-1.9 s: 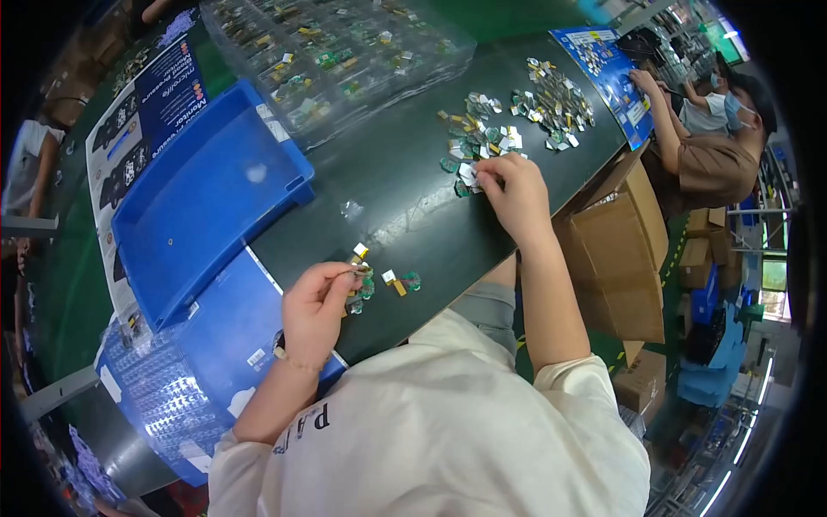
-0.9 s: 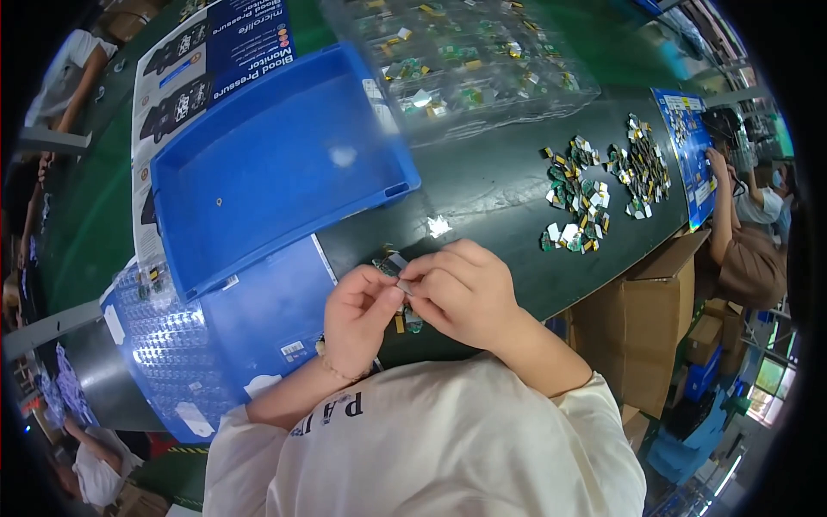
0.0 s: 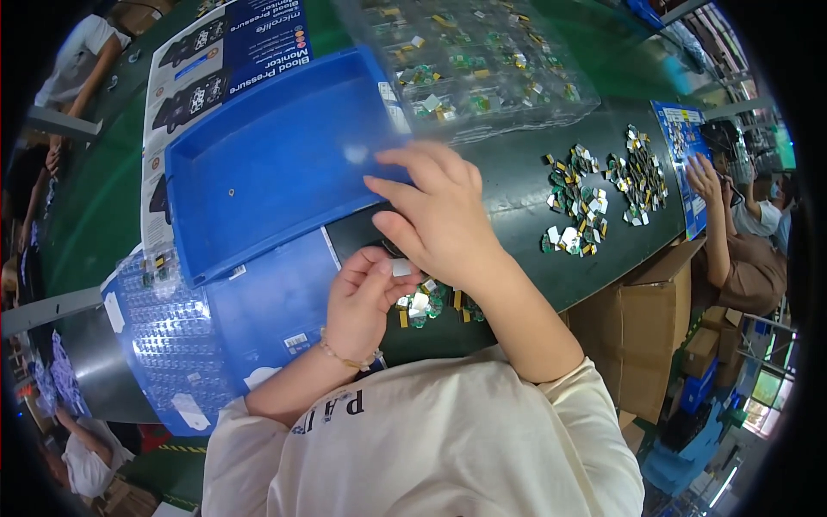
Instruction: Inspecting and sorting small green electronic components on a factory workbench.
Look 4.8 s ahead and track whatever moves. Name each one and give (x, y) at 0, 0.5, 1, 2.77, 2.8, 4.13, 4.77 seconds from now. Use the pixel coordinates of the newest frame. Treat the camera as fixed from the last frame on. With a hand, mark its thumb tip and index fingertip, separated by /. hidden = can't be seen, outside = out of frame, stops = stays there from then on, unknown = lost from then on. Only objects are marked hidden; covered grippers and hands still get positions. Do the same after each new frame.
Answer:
green circuit board with ribbon cable and display: (399, 264) (412, 289) (432, 282) (440, 295) (436, 294) (447, 309) (442, 292)
left hand: (381, 259)/(390, 257) (387, 284)/(404, 287) (402, 282)/(406, 275) (418, 295)/(424, 273) (415, 291)/(419, 272) (431, 312)/(441, 302) (416, 286)/(435, 283)
right hand: (388, 214)/(377, 171) (445, 287)/(434, 268) (450, 285)/(459, 282) (446, 304)/(457, 291) (444, 308)/(455, 292) (449, 317)/(461, 307) (441, 296)/(446, 297)

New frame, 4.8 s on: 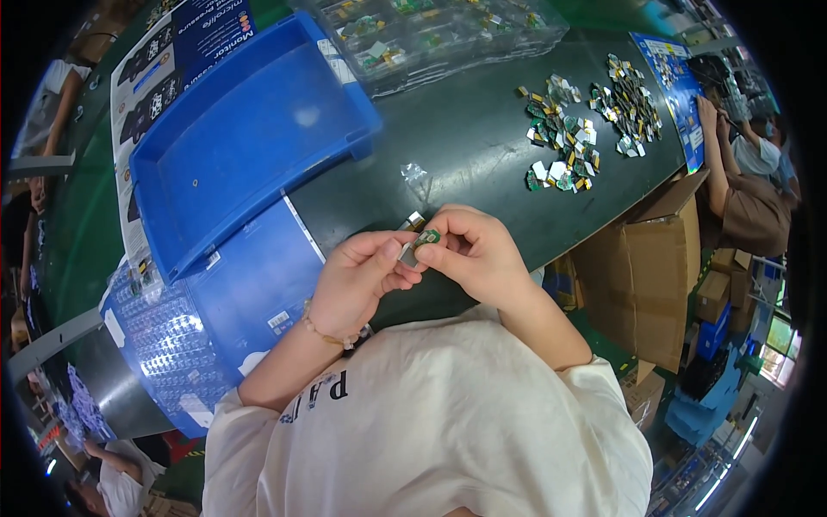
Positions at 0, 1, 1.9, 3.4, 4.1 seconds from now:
green circuit board with ribbon cable and display: (420, 247) (417, 247) (403, 233) (393, 242) hidden
right hand: (418, 250)/(425, 251) (416, 253)/(431, 248) (415, 245)/(420, 231) (415, 174)/(428, 149) (544, 174)/(547, 159)

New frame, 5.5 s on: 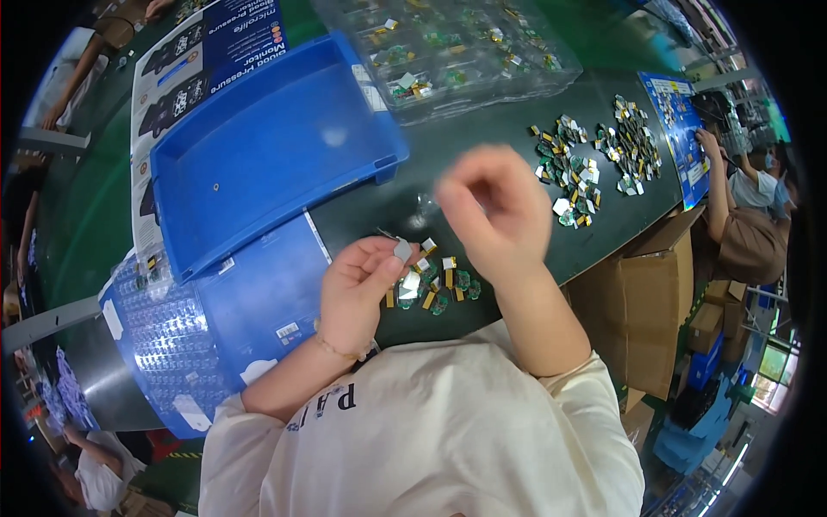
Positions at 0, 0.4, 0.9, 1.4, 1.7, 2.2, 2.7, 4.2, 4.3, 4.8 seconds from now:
green circuit board with ribbon cable and display: (397, 244) (406, 251) (442, 270) (446, 283) (439, 276) (437, 274) (433, 272) (421, 254) (421, 256) (422, 263)
left hand: (394, 258)/(395, 243) (394, 267)/(398, 242) (427, 286)/(432, 261) (424, 290)/(440, 276) (410, 276)/(430, 267) (408, 274)/(426, 268) (403, 270)/(423, 264) (399, 270)/(418, 256) (402, 272)/(419, 260) (403, 272)/(407, 259)
right hand: (431, 195)/(437, 176) (404, 209)/(391, 185) (458, 268)/(457, 259) (445, 296)/(454, 285) (439, 288)/(448, 278) (440, 282)/(448, 276) (438, 279)/(452, 276) (422, 280)/(435, 257) (423, 280)/(438, 253) (420, 285)/(442, 249)

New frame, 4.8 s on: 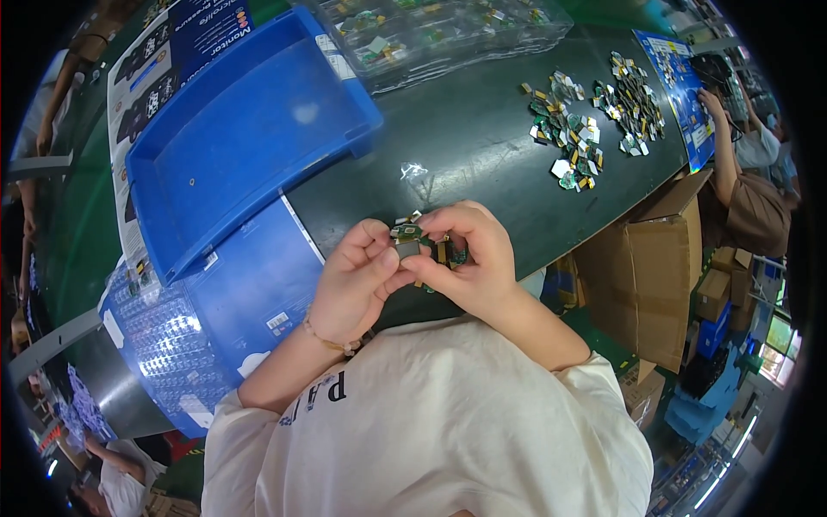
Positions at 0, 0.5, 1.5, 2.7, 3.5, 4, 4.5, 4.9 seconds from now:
green circuit board with ribbon cable and display: (407, 239) (408, 233) (367, 242) hidden hidden hidden hidden hidden
green circuit board with ribbon cable and display: hidden hidden hidden hidden hidden (501, 175) (404, 253) (387, 227)
pile of small green circuit boards: (566, 131) (566, 131) (566, 131) (562, 126) (511, 162) (526, 175) stops
left hand: (388, 251)/(392, 235) (392, 257)/(397, 235) (347, 245)/(361, 231) (428, 315)/(459, 281) (425, 284)/(436, 245) (403, 261)/(417, 253) (385, 256)/(412, 246) (376, 245)/(398, 228)
right hand: (407, 262)/(426, 222) (423, 246)/(431, 231) (430, 171)/(431, 163) (523, 140)/(530, 95) (481, 190)/(483, 169) (509, 176)/(522, 168) (396, 281)/(414, 273) (398, 261)/(408, 252)

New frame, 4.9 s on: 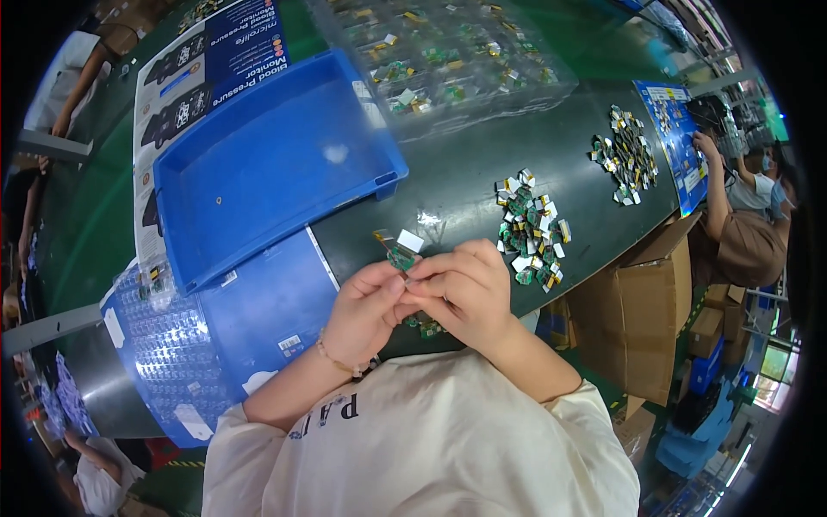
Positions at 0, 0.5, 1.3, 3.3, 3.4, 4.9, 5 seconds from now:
green circuit board with ribbon cable and display: (403, 265) (379, 250) (372, 249) (439, 290) stops
left hand: (391, 281)/(412, 266) (369, 261)/(381, 246) (371, 259)/(376, 238) (419, 298)/(419, 264) (418, 297)/(419, 263) (414, 304)/(427, 292) (411, 301)/(426, 290)
right hand: (411, 295)/(421, 288) (452, 271)/(406, 257) (439, 282)/(398, 274) (438, 306)/(444, 299) stops

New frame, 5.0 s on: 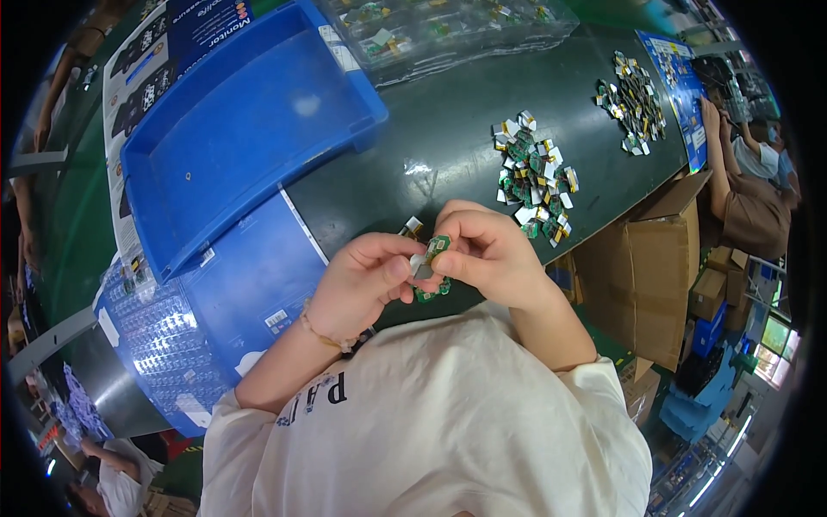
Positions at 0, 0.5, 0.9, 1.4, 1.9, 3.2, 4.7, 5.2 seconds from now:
green circuit board with ribbon cable and display: (430, 253) (427, 247) (422, 249) (420, 248) (417, 247) (395, 223) (382, 216) (379, 219)
left hand: (401, 264)/(419, 250) (393, 251)/(414, 242) (390, 247)/(411, 239) (390, 243)/(413, 236) (392, 245)/(410, 242) (389, 246)/(396, 234) (375, 238)/(388, 209) (378, 241)/(389, 214)
right hand: (434, 266)/(437, 260) (428, 260)/(442, 252) (426, 256)/(444, 252) (423, 254)/(441, 247) (424, 251)/(443, 247) (418, 233)/(429, 221) (410, 240)/(404, 218) (412, 243)/(406, 222)

